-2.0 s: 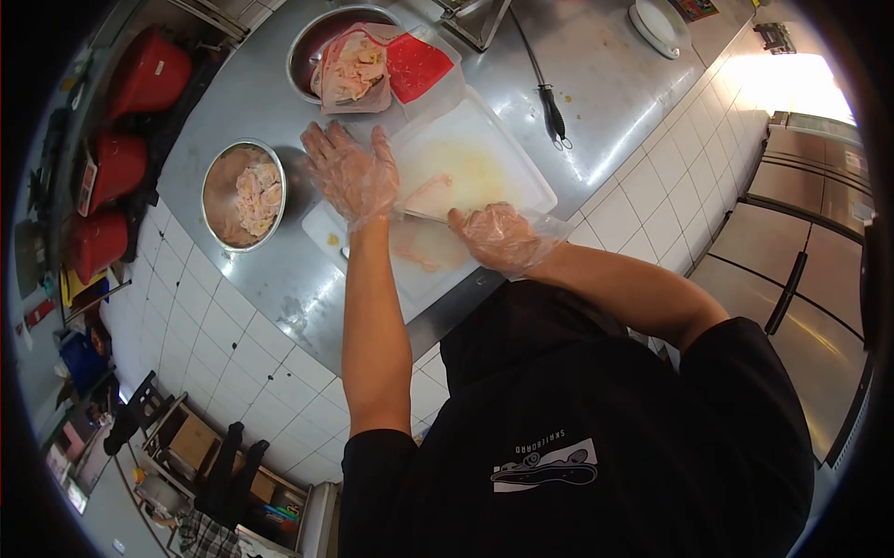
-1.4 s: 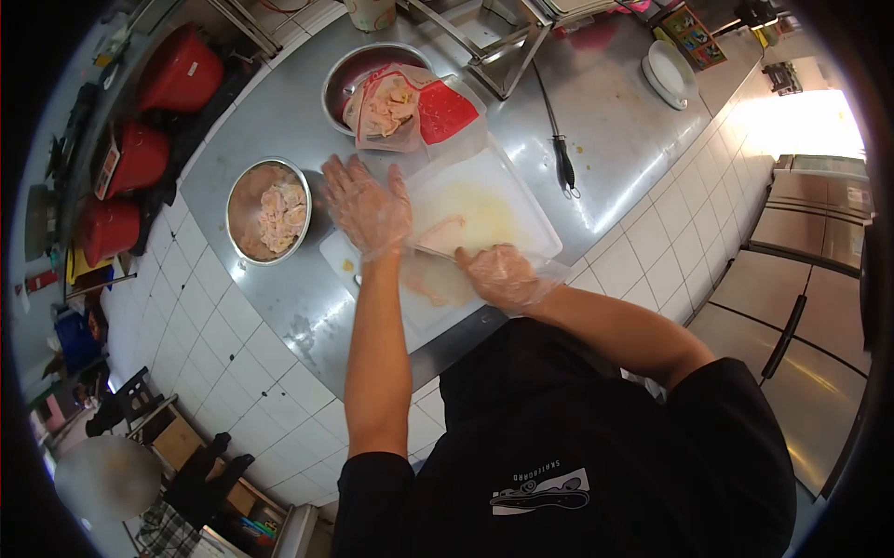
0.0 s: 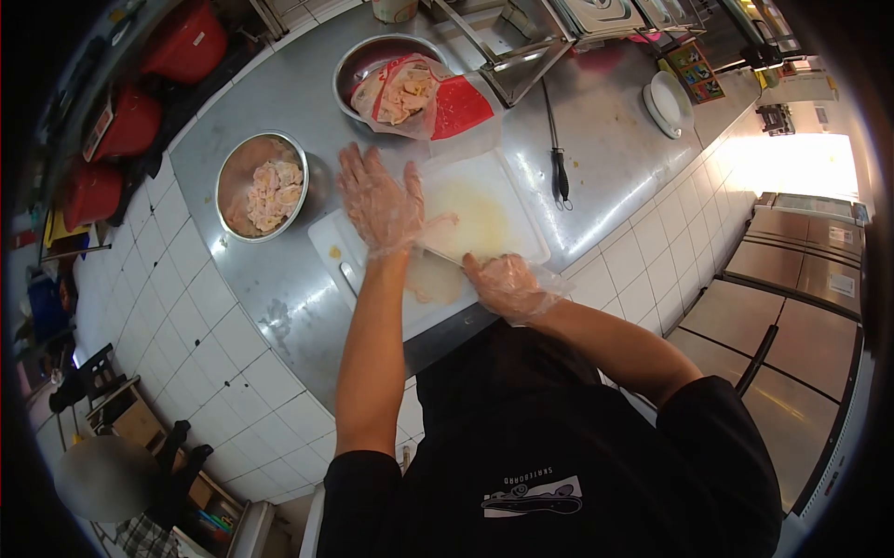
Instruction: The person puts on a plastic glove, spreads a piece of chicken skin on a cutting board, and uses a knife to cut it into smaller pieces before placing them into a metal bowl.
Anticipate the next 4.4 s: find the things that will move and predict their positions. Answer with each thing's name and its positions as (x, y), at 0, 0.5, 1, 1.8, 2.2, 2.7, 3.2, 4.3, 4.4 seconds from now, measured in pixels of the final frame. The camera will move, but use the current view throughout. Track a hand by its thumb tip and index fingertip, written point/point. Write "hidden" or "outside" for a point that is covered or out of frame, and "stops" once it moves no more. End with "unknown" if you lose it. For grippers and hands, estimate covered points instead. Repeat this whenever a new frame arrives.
large kitchen knife with white handle: (450, 259) (442, 255) (450, 257) (553, 290) (587, 288) (581, 274) (563, 272) (486, 198) (492, 198)
cut strip of chicken skin: hidden hidden hidden (443, 222) (442, 224) (428, 221) (269, 210) hidden hidden
left hand: (410, 165)/(371, 147) (401, 159)/(365, 146) (405, 158)/(372, 141) (422, 219)/(402, 196) (437, 238)/(431, 230) (420, 214)/(411, 213) (273, 232)/(257, 225) (403, 265)/(400, 272) (407, 260)/(408, 266)
right hand: (480, 282)/(473, 264) (472, 273)/(473, 265) (475, 272)/(476, 267) (599, 311)/(599, 304) (621, 308)/(623, 306) (616, 290)/(615, 289) (606, 289)/(609, 286) (523, 225)/(523, 206) (523, 222)/(520, 198)

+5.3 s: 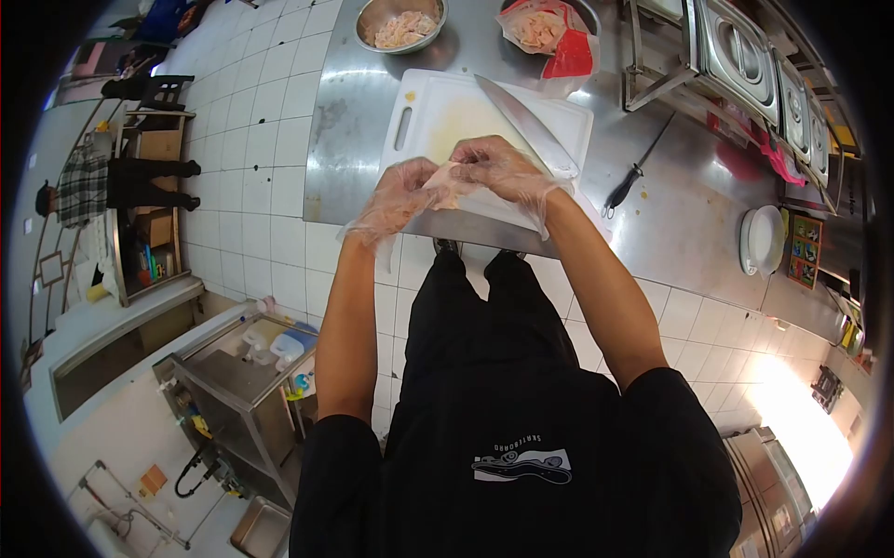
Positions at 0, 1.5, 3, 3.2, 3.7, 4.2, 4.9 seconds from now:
large kitchen knife with white handle: (538, 137) (541, 131) (493, 160) (493, 148) (495, 163) (492, 138) (495, 175)
piece of chicken skin: (446, 183) (485, 152) (495, 150) stops
left hand: (448, 187)/(445, 187) (473, 140)/(486, 110) (531, 103)/(527, 68) (534, 91)/(533, 58) (531, 103)/(528, 66) (533, 80)/(532, 47) (528, 108)/(521, 72)
right hand: (453, 174)/(453, 171) (567, 191)/(574, 156) (485, 211)/(495, 200) (480, 200)/(490, 189) (486, 207)/(496, 194) (485, 177)/(495, 166) (487, 210)/(497, 201)

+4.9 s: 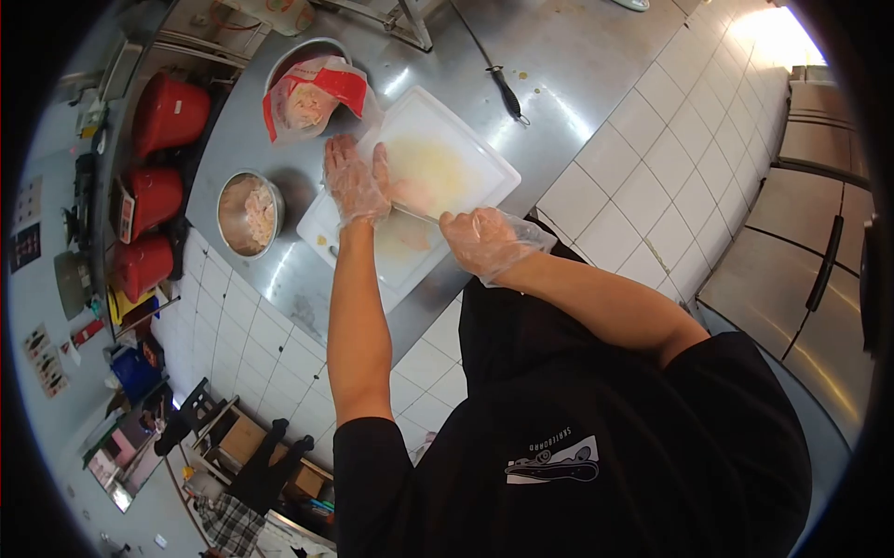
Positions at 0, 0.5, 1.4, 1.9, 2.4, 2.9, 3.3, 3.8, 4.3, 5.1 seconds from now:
large kitchen knife with white handle: (425, 218) (440, 202) (415, 211) (417, 209) (414, 206) (407, 202) (475, 243) (522, 268) (512, 228) (484, 157)
piece of chicken skin: (409, 208) (402, 223) (405, 208) (401, 207) (393, 208) (393, 204) (392, 210) (401, 206) (394, 194) (403, 189)
left hand: (380, 148)/(344, 136) (390, 220)/(376, 203) (387, 225)/(381, 222) (411, 233)/(381, 215) (411, 237)/(377, 216) (413, 246)/(394, 232) (408, 243)/(386, 228) (417, 242)/(406, 230) (416, 245)/(411, 238) (407, 190)/(403, 186)
right hand: (456, 238)/(453, 223) (478, 226)/(486, 221) (463, 232)/(461, 221) (462, 237)/(453, 216) (450, 230)/(442, 205) (437, 231)/(450, 215) (506, 271)/(522, 252) (535, 281)/(553, 288) (537, 247)/(562, 252) (530, 164)/(541, 161)

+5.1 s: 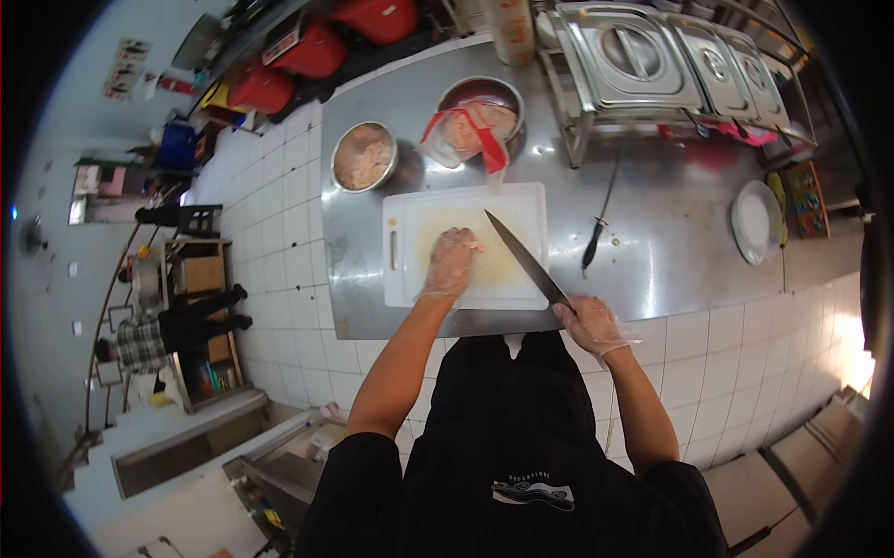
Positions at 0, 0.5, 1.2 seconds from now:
large kitchen knife with white handle: (538, 275) (505, 241) (463, 224)
piece of chicken skin: (472, 246) (201, 169) hidden
red and clear plastic bag of chicken skin: (469, 135) (469, 135) (455, 124)
left hand: (474, 249)/(473, 244) (208, 163)/(196, 162) (332, 180)/(328, 174)
right hand: (559, 307)/(569, 311) (531, 282)/(530, 255) (464, 157)/(472, 148)

